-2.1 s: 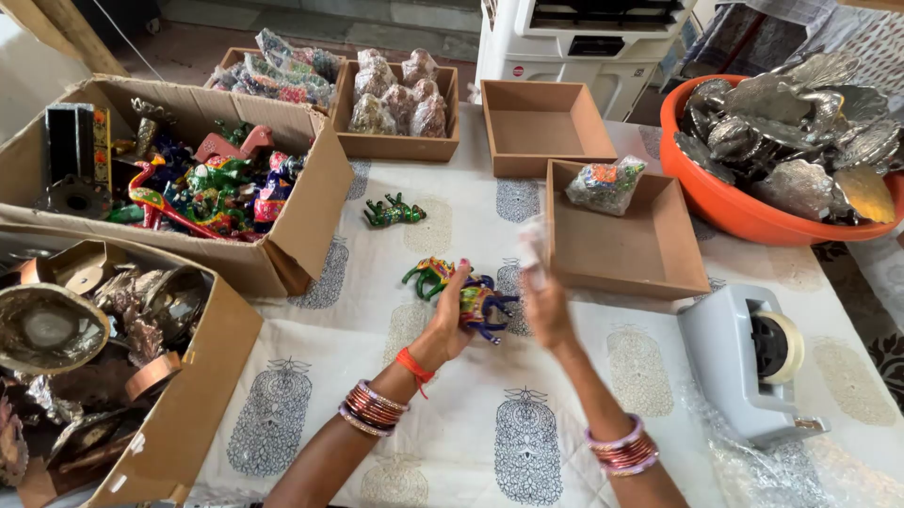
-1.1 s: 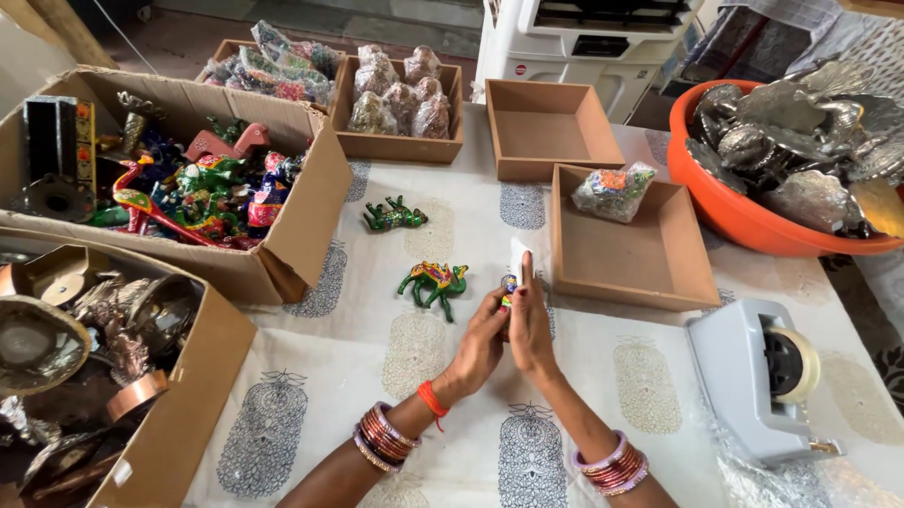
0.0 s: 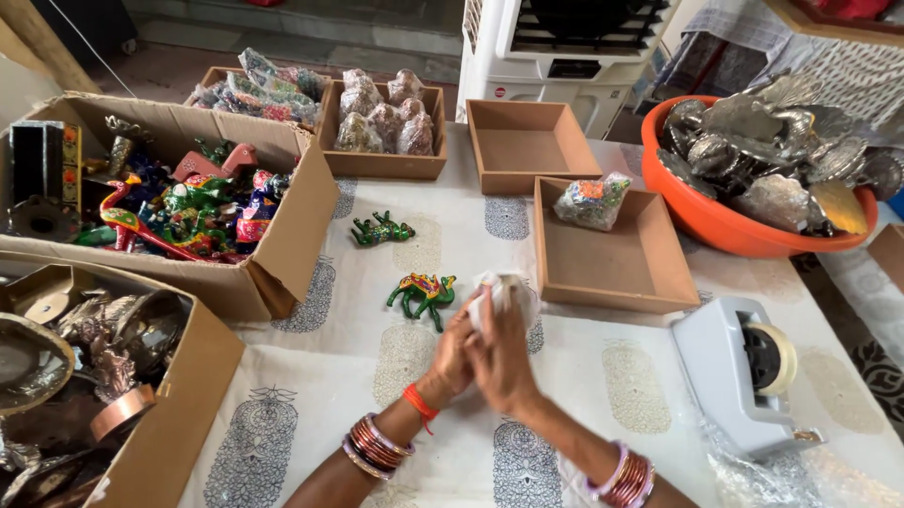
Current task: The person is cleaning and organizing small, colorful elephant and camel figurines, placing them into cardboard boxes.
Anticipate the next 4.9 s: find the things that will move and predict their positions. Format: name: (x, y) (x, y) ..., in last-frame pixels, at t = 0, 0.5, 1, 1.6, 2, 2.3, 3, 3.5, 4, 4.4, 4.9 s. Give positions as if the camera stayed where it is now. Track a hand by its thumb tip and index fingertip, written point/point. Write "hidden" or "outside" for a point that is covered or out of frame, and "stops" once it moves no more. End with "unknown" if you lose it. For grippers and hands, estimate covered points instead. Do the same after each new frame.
blue painted elephant figurine: hidden hidden hidden hidden (505, 343) (504, 339) (502, 329) (486, 330) hidden hidden hidden
white wiping cloth: (503, 301) (487, 292) (494, 301) (487, 302) (514, 289) (478, 307) (519, 290) (502, 291) (488, 293) (477, 308) (476, 326)
left hand: (485, 314)/(491, 285) (476, 320)/(494, 298) (493, 318)/(499, 291) (481, 313)/(489, 291) (503, 326)/(512, 302) (477, 312)/(485, 295) (497, 321)/(504, 294) (477, 311)/(493, 293) (484, 311)/(484, 294) (487, 333)/(464, 313) (163, 422)/(162, 416)
right hand: (469, 344)/(489, 288) (474, 335)/(507, 286) (500, 313)/(499, 276) (492, 323)/(499, 283) (522, 306)/(519, 276) (482, 338)/(489, 295) (524, 318)/(518, 290) (501, 314)/(513, 279) (485, 329)/(494, 288) (477, 335)/(480, 291) (476, 338)/(480, 304)

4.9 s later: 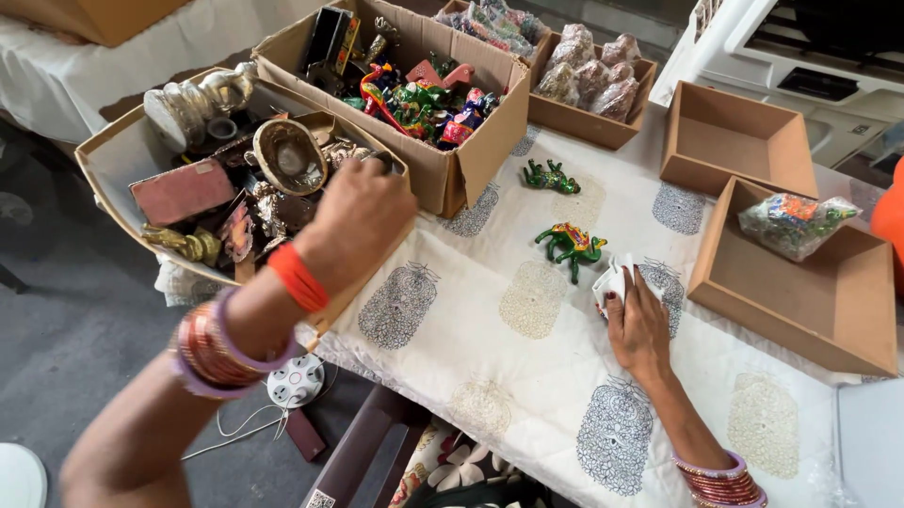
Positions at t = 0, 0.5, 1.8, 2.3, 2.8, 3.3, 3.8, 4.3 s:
blue painted elephant figurine: hidden hidden hidden hidden hidden (607, 307) (627, 305) (624, 290)
white wiping cloth: (616, 286) (615, 289) (615, 288) (614, 283) (610, 283) (623, 283) (657, 281) (636, 269)
left hand: (381, 223)/(381, 219) (386, 227)/(379, 235) (346, 166)/(332, 149) (230, 327)/(211, 298) (127, 375)/(154, 347) (517, 329)/(525, 313) (621, 282)/(628, 287) (612, 259)/(634, 268)
right hand: (614, 296)/(628, 269) (613, 298)/(626, 271) (612, 299)/(624, 271) (613, 295)/(624, 267) (610, 296)/(619, 268) (626, 298)/(632, 274) (660, 292)/(672, 270) (623, 299)/(635, 263)

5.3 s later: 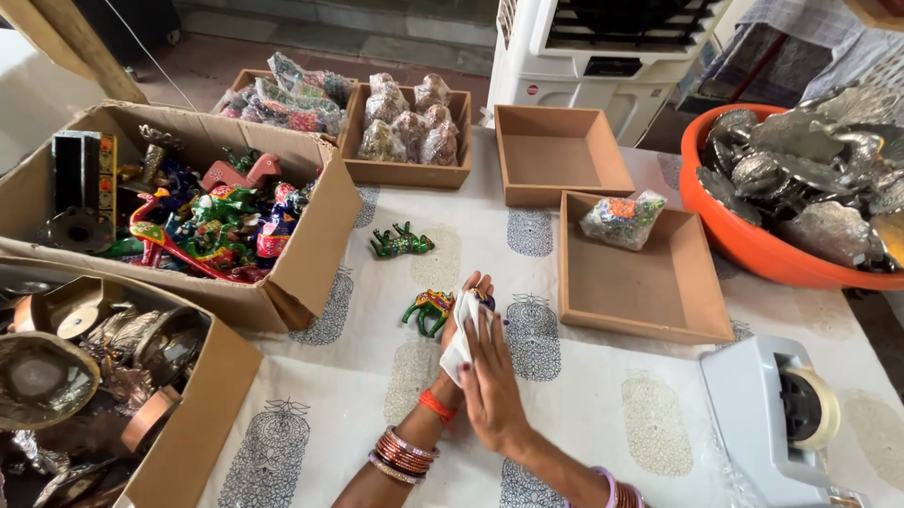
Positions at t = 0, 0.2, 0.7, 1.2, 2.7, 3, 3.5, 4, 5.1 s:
blue painted elephant figurine: (482, 306) (497, 345) (499, 347) (493, 344) hidden (504, 359) hidden hidden (510, 349)
white wiping cloth: (465, 333) (508, 301) (511, 308) (509, 306) (484, 336) (521, 320) (508, 326) (480, 332) (526, 323)
left hand: (462, 303)/(476, 278) (490, 316)/(504, 292) (493, 312)/(508, 291) (493, 307)/(508, 288) (484, 306)/(498, 287) (510, 325)/(527, 304) (513, 322)/(521, 296) (474, 300)/(495, 287) (509, 320)/(524, 318)
right hand: (465, 364)/(470, 321) (513, 316)/(515, 285) (518, 323)/(523, 292) (512, 332)/(517, 301) (486, 365)/(501, 322) (526, 332)/(532, 303) (519, 332)/(529, 298) (485, 346)/(495, 305) (531, 326)/(504, 317)

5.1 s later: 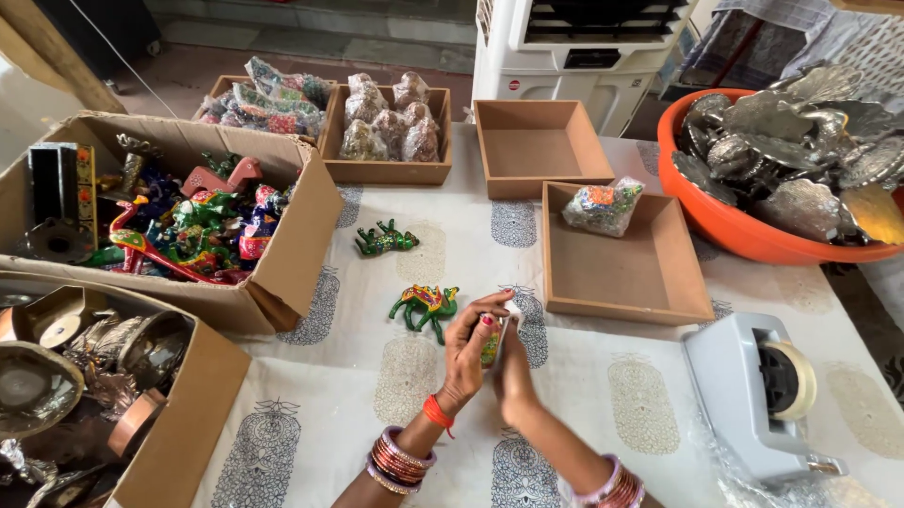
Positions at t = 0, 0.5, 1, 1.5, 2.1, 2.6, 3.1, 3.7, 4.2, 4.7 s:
blue painted elephant figurine: (490, 346) (490, 328) (483, 342) (476, 339) (474, 333) (460, 345) (488, 341) (455, 320) (463, 328) (465, 327)
white wiping cloth: (508, 319) (509, 300) (495, 303) (487, 309) (498, 320) (520, 312) (529, 280) (469, 306) (470, 315) (485, 299)
left hand: (488, 317)/(503, 314) (481, 314)/(478, 297) (474, 310)/(498, 294) (468, 305)/(490, 290) (456, 300)/(466, 284) (458, 299)/(503, 296) (478, 303)/(527, 305) (445, 292)/(477, 286) (460, 305)/(477, 307) (468, 297)/(484, 302)
right hand: (514, 322)/(487, 315) (535, 303)/(503, 294) (504, 321)/(502, 287) (498, 329)/(501, 291) (511, 310)/(490, 292) (521, 293)/(522, 279) (524, 298)/(535, 272) (459, 355)/(459, 314) (472, 355)/(476, 312) (476, 346)/(484, 304)

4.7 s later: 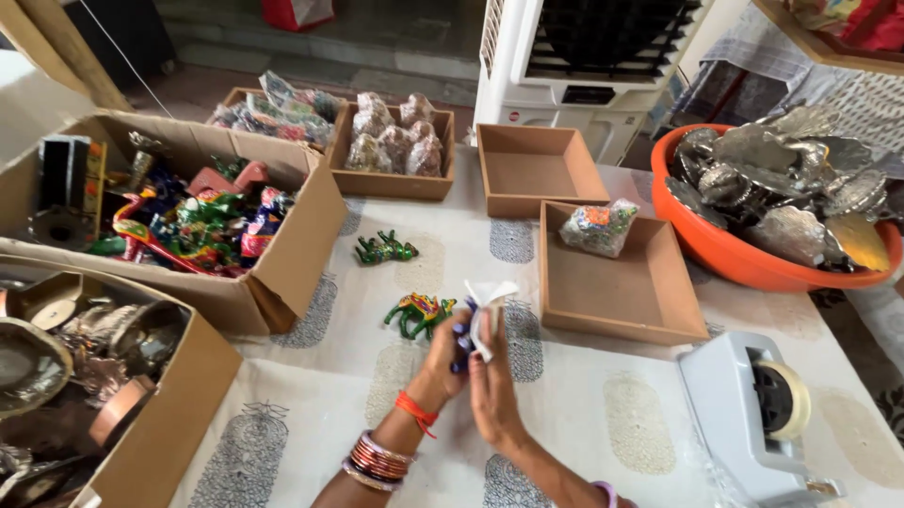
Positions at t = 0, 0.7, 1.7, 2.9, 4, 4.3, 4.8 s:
blue painted elephant figurine: (463, 339) (468, 343) (470, 361) (438, 318) (438, 317) (440, 315) (443, 312)
white wiping cloth: (486, 309) (492, 305) (484, 330) (455, 319) (451, 326) (462, 305) (449, 321)
left hand: (467, 310)/(482, 315) (460, 305)/(489, 324) (479, 336)/(479, 347) (408, 282)/(451, 301) (411, 294)/(450, 303) (436, 302)/(471, 305) (410, 289)/(467, 299)
right hand: (476, 353)/(485, 314) (495, 321)/(488, 305) (498, 332)/(485, 335) (450, 372)/(443, 332) (451, 379)/(446, 333) (459, 348)/(463, 302) (451, 369)/(443, 320)

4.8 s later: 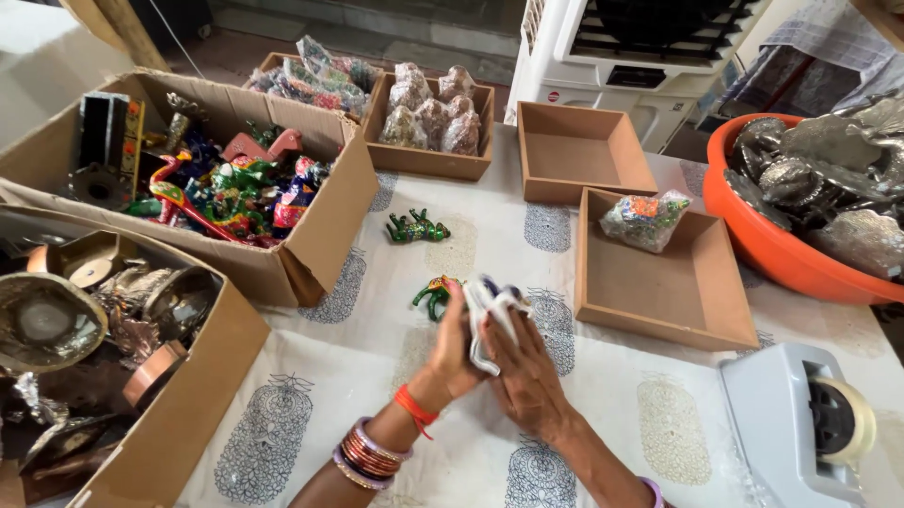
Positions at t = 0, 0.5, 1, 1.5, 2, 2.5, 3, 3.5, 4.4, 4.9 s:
blue painted elephant figurine: (483, 310) (479, 301) (491, 321) (491, 338) (501, 326) (511, 314) (534, 301) (565, 311) (541, 322) (532, 317)
white wiping cloth: (489, 320) (483, 342) (522, 306) (522, 307) (526, 314) (516, 320) (553, 312) (596, 314) (551, 362) (550, 349)
left hand: (450, 284)/(508, 299) (428, 267)/(504, 294) (485, 301)/(506, 302) (492, 304)/(509, 295) (500, 308)/(521, 290) (496, 313)/(520, 303) (527, 299)/(543, 279) (556, 309)/(571, 289) (531, 306)/(540, 307) (526, 288)/(548, 288)
right hand: (487, 370)/(484, 320) (483, 390)/(467, 350) (512, 345)/(519, 305) (505, 350)/(516, 307) (509, 358)/(521, 313) (499, 363)/(510, 322) (533, 356)/(543, 311) (573, 349)/(587, 310) (560, 369)/(560, 339) (542, 382)/(544, 348)

